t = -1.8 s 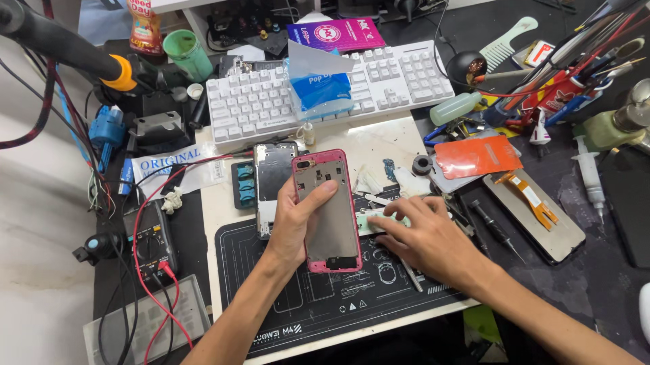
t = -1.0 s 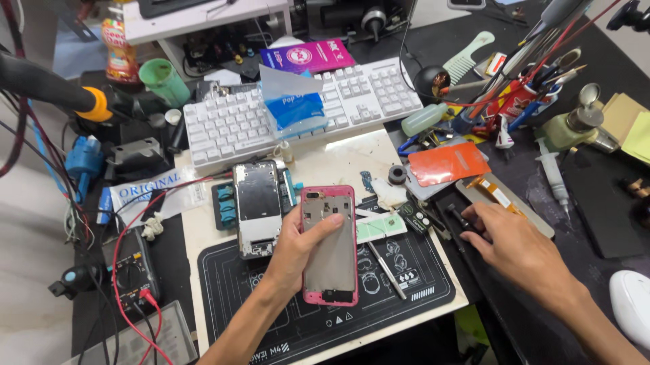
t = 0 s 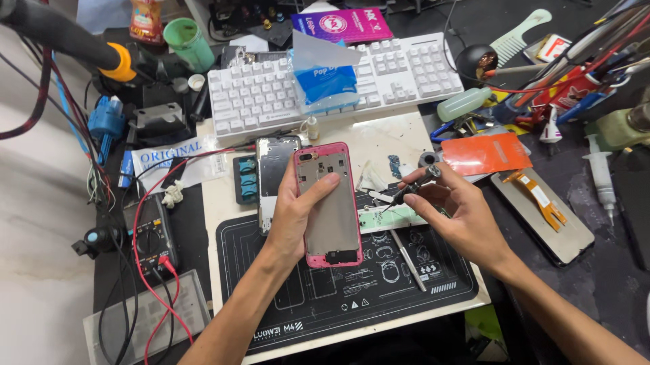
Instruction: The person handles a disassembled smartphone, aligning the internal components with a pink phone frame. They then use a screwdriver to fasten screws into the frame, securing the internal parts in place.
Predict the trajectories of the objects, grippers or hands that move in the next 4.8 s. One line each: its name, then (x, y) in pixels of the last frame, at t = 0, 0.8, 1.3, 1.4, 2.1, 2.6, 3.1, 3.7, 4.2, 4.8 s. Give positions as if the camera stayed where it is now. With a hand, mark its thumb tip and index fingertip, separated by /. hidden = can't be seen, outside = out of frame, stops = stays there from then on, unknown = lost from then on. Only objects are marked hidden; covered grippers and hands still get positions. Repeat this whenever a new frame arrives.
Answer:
pink phone frame: (328, 206) (339, 216) (340, 218) (340, 219) (350, 235) (353, 236) (358, 240) (362, 246) (360, 246) (357, 244)
black precision screwdriver: (408, 190) (410, 184) (404, 190) (408, 188) (426, 182) (428, 185) (423, 193) (429, 196) (417, 215) (406, 211)
left hand: (334, 178)/(326, 154) (349, 188)/(355, 179) (353, 190)/(359, 185) (353, 190)/(359, 186) (372, 212)/(380, 208) (374, 214)/(376, 213) (383, 221)/(386, 215) (375, 213)/(384, 177) (376, 211)/(382, 175) (376, 214)/(367, 166)
right hand: (409, 202)/(407, 181) (412, 197)/(410, 176) (405, 202)/(401, 183) (408, 200)/(405, 182) (427, 195)/(426, 172) (425, 197)/(425, 175) (421, 214)/(418, 185) (427, 218)/(458, 187) (401, 234)/(436, 202) (401, 236)/(423, 210)

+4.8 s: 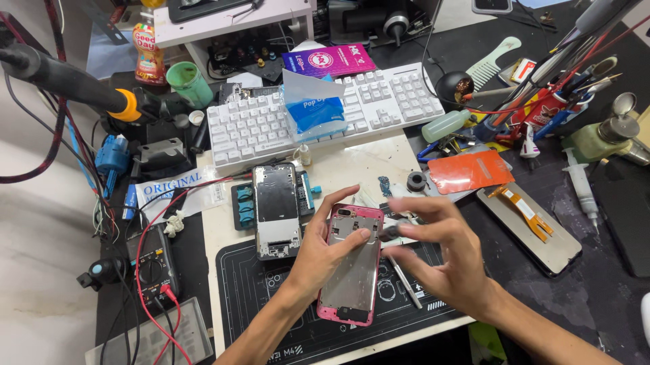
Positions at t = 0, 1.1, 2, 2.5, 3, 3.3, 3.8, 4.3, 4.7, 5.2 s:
pink phone frame: (351, 265) (350, 265) (349, 263) (351, 265) (351, 266) (348, 261) (333, 243) (328, 241) (333, 246) (347, 262)
black precision screwdriver: (393, 231) (387, 231) (386, 230) (393, 231) (385, 230) (379, 228) (411, 200) (402, 217) (407, 214) (418, 210)
left hand: (369, 235)/(358, 189) (371, 236)/(364, 193) (370, 234)/(365, 197) (372, 237)/(370, 202) (368, 235)/(371, 207) (364, 229)/(366, 206) (343, 212)/(347, 196) (332, 204)/(342, 208) (339, 207)/(349, 227) (371, 242)/(376, 235)
right hand: (392, 256)/(410, 229) (398, 244)/(403, 227) (399, 239)/(402, 225) (395, 240)/(403, 228) (388, 248)/(395, 221) (381, 247)/(394, 216) (405, 217)/(406, 193) (404, 230)/(401, 211) (408, 226)/(405, 207) (420, 222)/(418, 199)

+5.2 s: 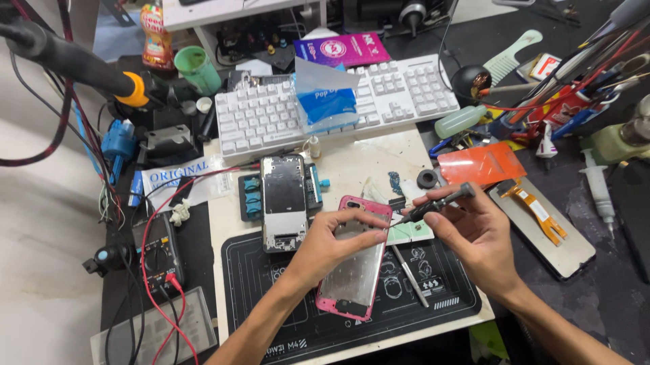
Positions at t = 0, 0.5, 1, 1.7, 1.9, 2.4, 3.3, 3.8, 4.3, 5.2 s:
pink phone frame: (354, 258) (354, 257) (355, 259) (355, 260) (356, 259) (355, 257) (340, 207) (343, 200) stops
black precision screwdriver: (430, 207) (429, 209) (428, 210) (424, 212) (427, 211) (422, 217) (415, 220) (402, 216) (394, 225) (389, 229)
left hand: (380, 238)/(385, 231) (376, 233)/(376, 233) (378, 234)/(380, 231) (377, 231)/(377, 233) (380, 233)/(380, 235) (378, 230)/(377, 232) (341, 205)/(330, 169) (361, 221)/(335, 175) stops
right hand: (431, 220)/(430, 196) (428, 222)/(427, 197) (426, 225)/(428, 198) (422, 226)/(424, 201) (419, 221)/(431, 203) (412, 228)/(423, 209) (413, 234)/(453, 203) (400, 233)/(425, 212) (392, 243)/(411, 222) (386, 248)/(399, 229)

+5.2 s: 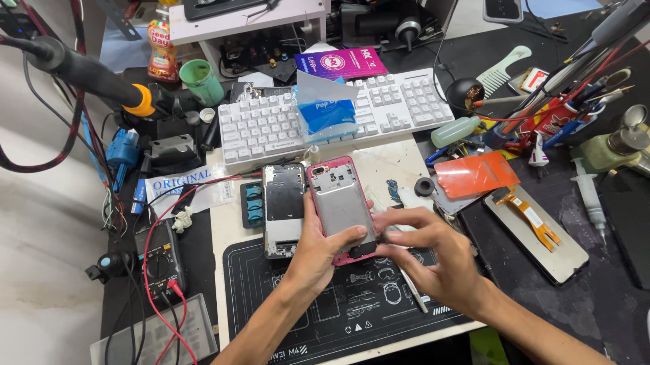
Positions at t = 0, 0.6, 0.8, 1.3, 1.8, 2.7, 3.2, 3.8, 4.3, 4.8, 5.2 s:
pink phone frame: (342, 210) (318, 196) (314, 194) (326, 200) (351, 220) (364, 231) (366, 231) (364, 231) (361, 213) stops
black precision screwdriver: (387, 236) (404, 205) (405, 210) (401, 213) (427, 195) (417, 204) (415, 209) (414, 213) (405, 221) (385, 238) (380, 243)
left hand: (363, 229)/(333, 183) (340, 209)/(309, 171) (325, 198)/(301, 169) (336, 205)/(319, 176) (358, 221)/(357, 187) (373, 234)/(376, 233) (376, 238)/(374, 237) (378, 237)/(377, 235) (353, 224)/(347, 188) (356, 238)/(342, 186) (357, 241)/(342, 189)
right hand: (384, 255)/(397, 236) (422, 205)/(435, 189) (418, 208)/(429, 193) (413, 210)/(424, 196) (447, 193)/(467, 175) (438, 202)/(456, 185) (434, 210)/(451, 189) (429, 215)/(455, 197) (422, 224)/(450, 203) (394, 250)/(407, 229) (378, 254)/(405, 232)

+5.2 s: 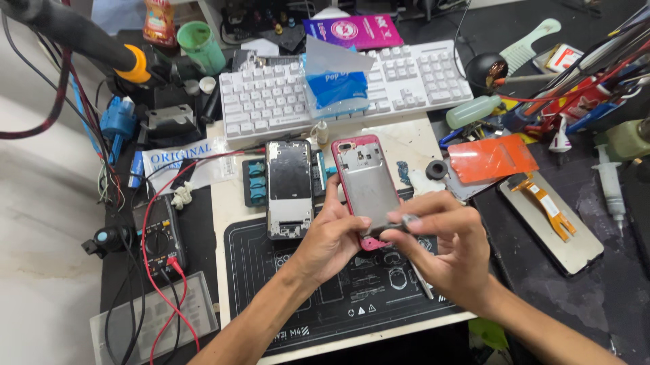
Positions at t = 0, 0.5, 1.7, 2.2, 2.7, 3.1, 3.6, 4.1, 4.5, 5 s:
pink phone frame: (368, 191) (367, 192) (366, 190) (369, 192) (367, 192) (340, 171) (347, 184) (375, 210) (382, 220) (383, 219)
black precision screwdriver: (391, 227) (391, 227) (385, 220) (393, 224) (393, 227) (422, 197) (417, 199) (449, 193) (440, 198) (437, 201)
left hand: (366, 223)/(350, 168) (368, 223)/(354, 167) (368, 220)/(352, 166) (369, 224)/(353, 168) (368, 222)/(352, 167) (346, 201)/(323, 150) (344, 185)/(323, 142) (390, 225)/(395, 209) (395, 234)/(399, 230) (395, 232)/(396, 233)
right hand: (388, 238)/(419, 217) (390, 236)/(416, 215) (405, 230)/(413, 215) (396, 234)/(424, 213) (398, 232)/(419, 216) (444, 201)/(463, 181) (433, 197)/(445, 182) (473, 185)/(500, 168) (464, 190)/(489, 171) (458, 198)/(485, 178)

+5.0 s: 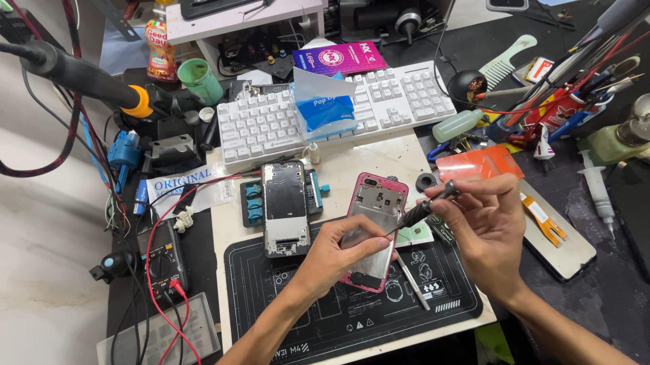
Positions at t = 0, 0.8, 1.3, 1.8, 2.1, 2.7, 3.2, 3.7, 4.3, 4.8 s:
pink phone frame: (373, 231) (377, 237) (379, 255) (380, 261) (381, 263) (384, 265) (379, 264) (379, 265) (361, 240) (335, 218)
black precision screwdriver: (420, 211) (418, 212) (414, 211) (395, 218) (399, 222) (390, 215) (388, 220) (391, 217) (425, 193) (421, 200)
left hand: (384, 243)/(386, 244) (373, 228)/(367, 190) (378, 233)/(383, 208) (385, 243)/(391, 214) (388, 245)/(393, 216) (388, 247)/(395, 217) (385, 245)/(391, 219) (387, 246)/(393, 220) (361, 220)/(366, 205) (329, 197)/(330, 182)
right hand: (440, 207)/(462, 186) (434, 211)/(459, 186) (427, 216)/(454, 195) (408, 228)/(425, 211) (391, 234)/(427, 213) (401, 232)/(410, 215) (392, 239)/(411, 218) (396, 230)/(408, 212) (444, 198)/(471, 177) (439, 195)/(453, 177)

